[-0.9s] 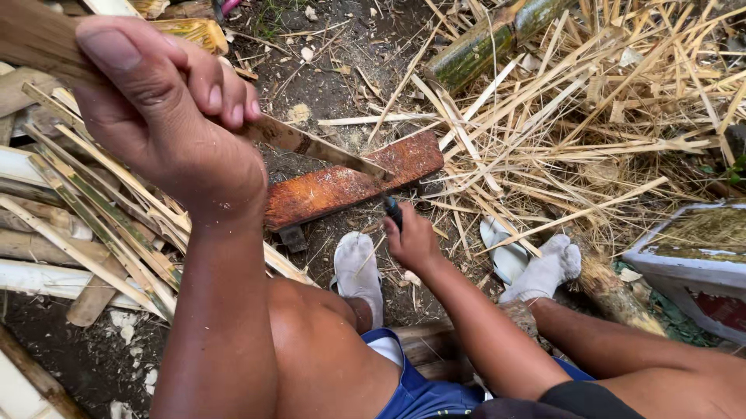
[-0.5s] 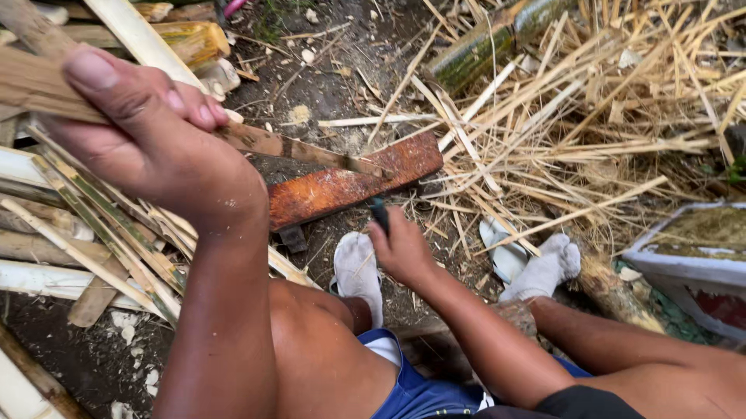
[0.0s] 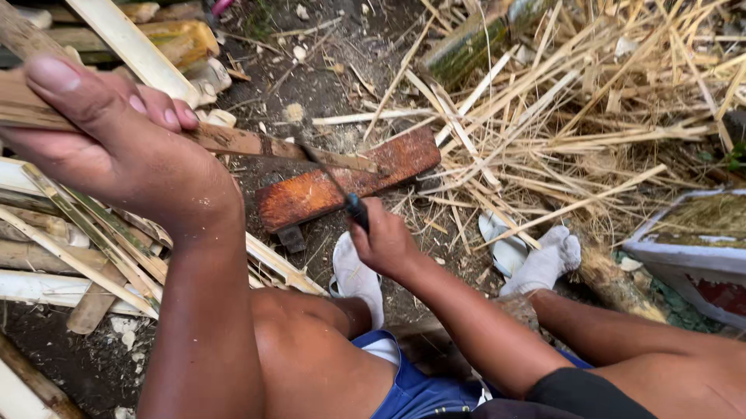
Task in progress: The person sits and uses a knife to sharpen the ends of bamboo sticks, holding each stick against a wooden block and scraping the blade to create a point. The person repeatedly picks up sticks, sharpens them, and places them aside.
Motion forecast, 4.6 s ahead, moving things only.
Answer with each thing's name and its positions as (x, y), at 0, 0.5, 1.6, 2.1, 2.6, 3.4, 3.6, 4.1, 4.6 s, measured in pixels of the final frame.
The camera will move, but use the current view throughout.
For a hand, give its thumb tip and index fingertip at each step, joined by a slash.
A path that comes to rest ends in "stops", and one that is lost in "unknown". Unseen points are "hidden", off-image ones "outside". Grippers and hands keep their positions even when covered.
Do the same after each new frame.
long split bamboo stick: (212, 137) (208, 144) (218, 148) (283, 38) outside (276, 115) (277, 110) (242, 123) (208, 117)
long knife with dark handle: (331, 178) (363, 188) (383, 201) (419, 205) (420, 204) (385, 172) (367, 172) (380, 176) (371, 179)
left hand: (48, 87)/(95, 104) (40, 92)/(108, 115) (97, 94)/(73, 85) (299, 41)/(275, 42) (306, 13)/(295, 21) (186, 29)/(221, 50) (179, 27)/(219, 46) (115, 29)/(164, 58) (78, 43)/(134, 60)
right hand: (362, 226)/(369, 212) (379, 216)/(386, 206) (397, 237)/(408, 234) (431, 251)/(441, 256) (435, 249)/(445, 255) (404, 252)/(413, 231) (384, 228)/(396, 207) (389, 221)/(401, 215) (395, 231)/(403, 220)

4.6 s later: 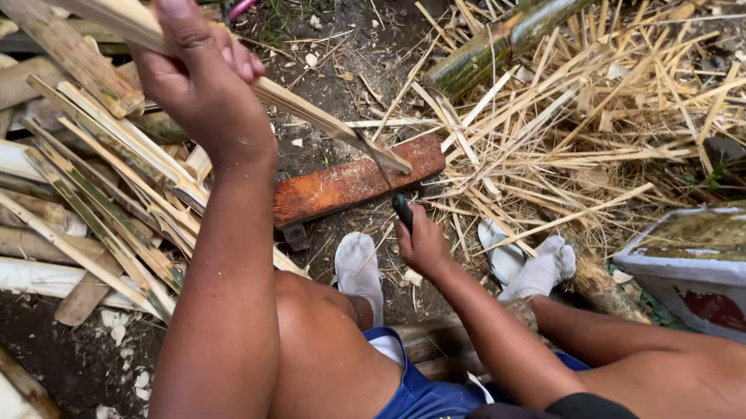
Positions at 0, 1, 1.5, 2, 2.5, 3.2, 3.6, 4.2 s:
long split bamboo stick: (268, 91) (283, 29) (235, 19) (330, 90) (318, 80) (286, 88) (261, 104) (330, 120)
long knife with dark handle: (384, 175) (436, 188) (402, 154) (367, 123) (378, 164) (411, 186) (422, 187) (333, 145)
left hand: (177, 14)/(211, 35) outside outside (275, 15)/(274, 39) (250, 2)/(256, 29) (198, 1)/(211, 28) (134, 27)/(153, 36) (198, 29)/(248, 96)
right hand: (404, 224)/(411, 215) (444, 238)/(454, 240) (414, 223)/(423, 224) (402, 230)/(413, 210) (402, 220)/(406, 204) (410, 215)/(420, 220) (427, 236)/(438, 237) (402, 244)/(415, 221)

